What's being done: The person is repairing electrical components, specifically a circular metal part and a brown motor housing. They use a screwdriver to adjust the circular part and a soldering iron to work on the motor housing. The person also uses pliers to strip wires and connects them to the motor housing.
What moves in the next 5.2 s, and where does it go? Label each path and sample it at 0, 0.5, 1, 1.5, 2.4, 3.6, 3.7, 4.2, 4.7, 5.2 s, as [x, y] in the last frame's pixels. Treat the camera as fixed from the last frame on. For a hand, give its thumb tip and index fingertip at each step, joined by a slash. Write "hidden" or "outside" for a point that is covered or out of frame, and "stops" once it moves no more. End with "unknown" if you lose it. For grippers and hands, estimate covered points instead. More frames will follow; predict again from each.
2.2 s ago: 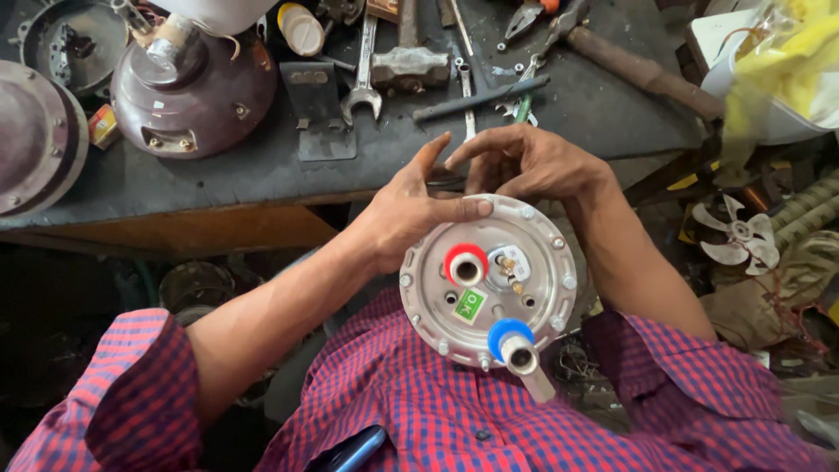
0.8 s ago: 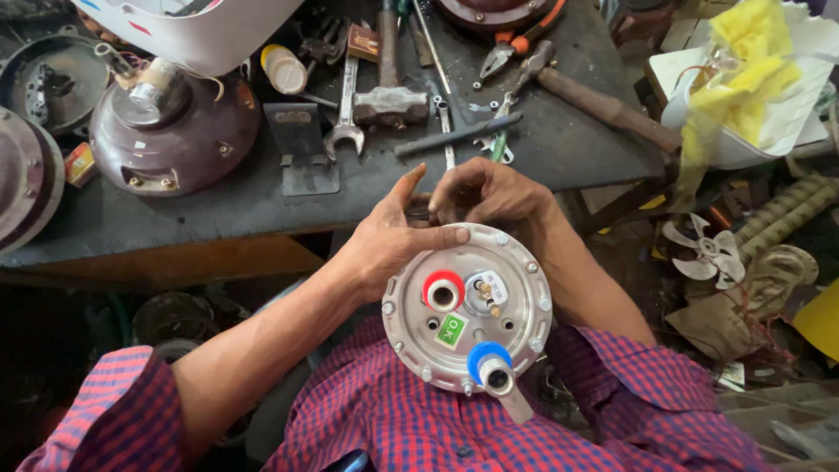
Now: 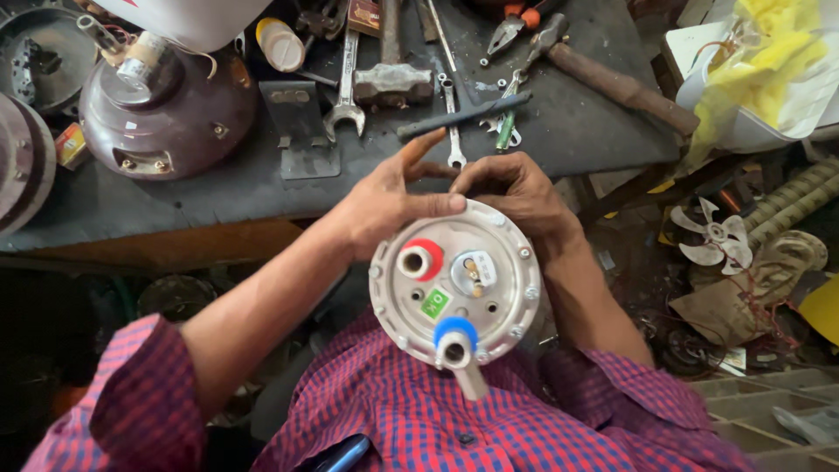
steel heater tank with round flange and red and blue pipe fittings: [455, 285] [432, 279] [395, 288] [383, 286] [379, 288] stops
left hand: [460, 208]/[444, 132] [472, 231]/[467, 137] [380, 257]/[386, 165] [345, 256]/[360, 172] [342, 260]/[354, 176] [341, 263]/[350, 177] [340, 263]/[351, 178] [342, 260]/[352, 177] stops
right hand: [471, 202]/[461, 197] [487, 229]/[480, 209] [403, 253]/[393, 227] [370, 249]/[358, 230] [367, 255]/[362, 238] [363, 248]/[356, 236] [363, 242]/[354, 234] [363, 232]/[357, 223] [362, 250]/[357, 233] [357, 252]/[356, 234]

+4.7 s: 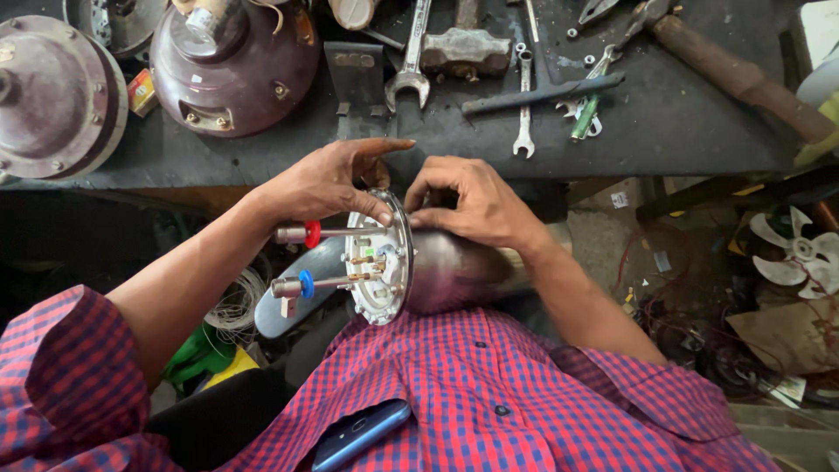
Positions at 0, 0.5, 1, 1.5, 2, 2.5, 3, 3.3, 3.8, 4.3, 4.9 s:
steel heater tank with round flange and red and blue pipe fittings: [422, 262] [422, 260] [420, 259] [416, 257] [413, 255] [415, 256] [414, 255] [412, 256] [399, 255] [396, 255] [463, 235]
left hand: [390, 230]/[413, 144] [389, 225]/[409, 139] [388, 225]/[409, 140] [386, 221]/[408, 136] [386, 220]/[408, 132] [388, 221]/[408, 132] [388, 220]/[407, 134] [388, 216]/[406, 132] [391, 213]/[405, 135] [397, 208]/[404, 139] [482, 175]/[456, 120]
right hand: [415, 223]/[413, 204] [409, 224]/[412, 205] [407, 224]/[408, 206] [404, 220]/[405, 201] [405, 218]/[404, 200] [407, 219]/[406, 201] [405, 217]/[405, 200] [407, 215]/[404, 198] [418, 250]/[416, 226] [427, 241]/[422, 209] [511, 242]/[515, 217]

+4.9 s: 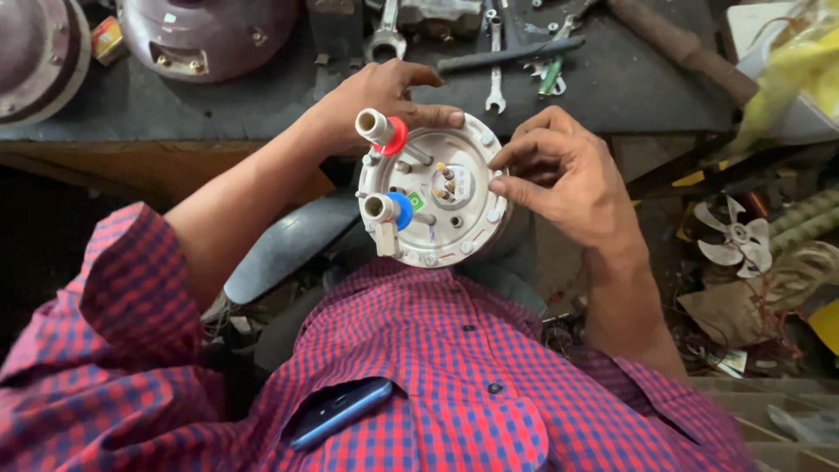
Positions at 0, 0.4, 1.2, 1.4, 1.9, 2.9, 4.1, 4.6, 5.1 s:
steel heater tank with round flange and red and blue pipe fittings: [439, 191] [444, 191] [458, 188] stops
small steel bolt: [496, 174] [512, 168] hidden hidden hidden hidden hidden hidden hidden
left hand: [460, 126]/[432, 81] [489, 151]/[543, 96] [503, 160]/[597, 100] [500, 160]/[599, 99] [499, 161]/[600, 106] [496, 158]/[596, 100] [500, 159]/[602, 99] [507, 161]/[603, 105] [507, 157]/[597, 104]
right hand: [489, 187]/[493, 162] [511, 177]/[514, 155] [541, 168]/[530, 157] [526, 187]/[522, 151] [515, 192]/[507, 158] [513, 195]/[499, 169] [511, 180]/[514, 142] [525, 197]/[511, 170] [557, 161]/[560, 133]

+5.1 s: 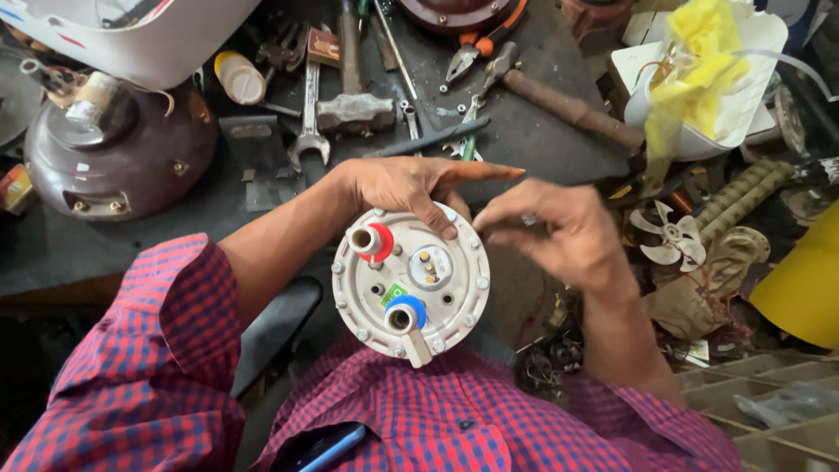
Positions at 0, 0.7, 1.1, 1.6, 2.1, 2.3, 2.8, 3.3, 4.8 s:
small steel bolt: hidden hidden [471, 241] [475, 242] hidden hidden hidden [486, 257] hidden
left hand: [449, 243]/[519, 176] [446, 241]/[514, 196] [449, 241]/[518, 194] [447, 242]/[517, 188] [457, 264]/[505, 192] [461, 267]/[514, 194] [461, 269]/[511, 202] [459, 274]/[514, 201] [452, 263]/[501, 194]
right hand: [495, 238]/[491, 215] [503, 238]/[499, 221] [488, 256]/[477, 242] [483, 254]/[483, 220] [481, 262]/[487, 239] [478, 263]/[484, 241] [482, 264]/[488, 247] [490, 269]/[494, 254] [473, 267]/[462, 250]

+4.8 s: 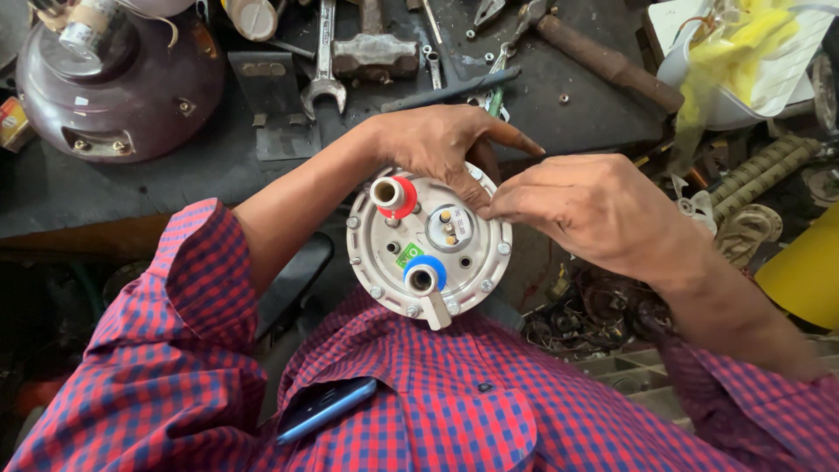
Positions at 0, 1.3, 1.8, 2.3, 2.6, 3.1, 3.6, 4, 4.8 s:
steel heater tank with round flange and red and blue pipe fittings: [430, 241] [435, 241] [423, 250] [373, 253] [353, 255] stops
small steel nut: [564, 98] [564, 98] [564, 98] [546, 108] [488, 154] [379, 238] hidden hidden hidden
left hand: [481, 223]/[537, 152] [479, 217]/[527, 143] [494, 223]/[530, 142] [381, 247]/[430, 149] [361, 246]/[398, 165] [358, 248]/[391, 169] [362, 243]/[394, 163] stops
right hand: [506, 227]/[495, 208] [497, 204]/[502, 210] [545, 144]/[546, 131] [547, 111]/[549, 100] [412, 246]/[402, 233] [385, 250]/[384, 228] [388, 239]/[380, 210] [387, 239]/[375, 195] [386, 239]/[377, 205]

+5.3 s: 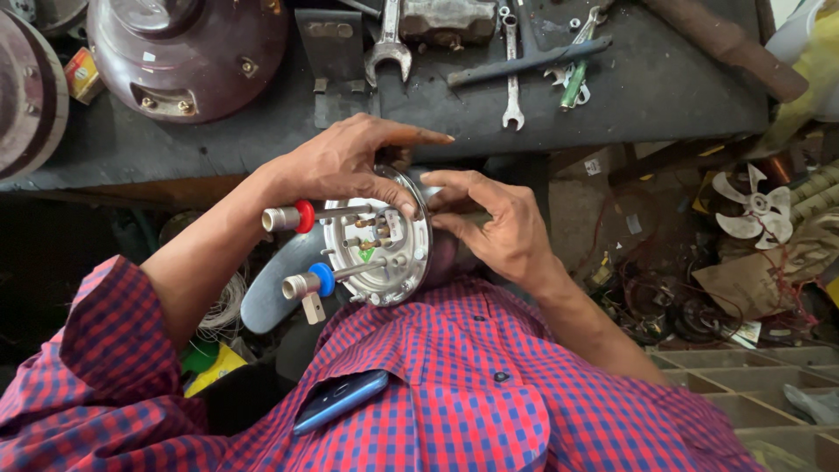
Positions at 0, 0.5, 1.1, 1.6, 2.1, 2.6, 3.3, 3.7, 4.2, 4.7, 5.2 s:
right hand: [430, 220]/[426, 173] [431, 221]/[416, 171] [430, 226]/[413, 174] [431, 228]/[415, 175] [432, 225]/[429, 174] [430, 216]/[428, 200] stops

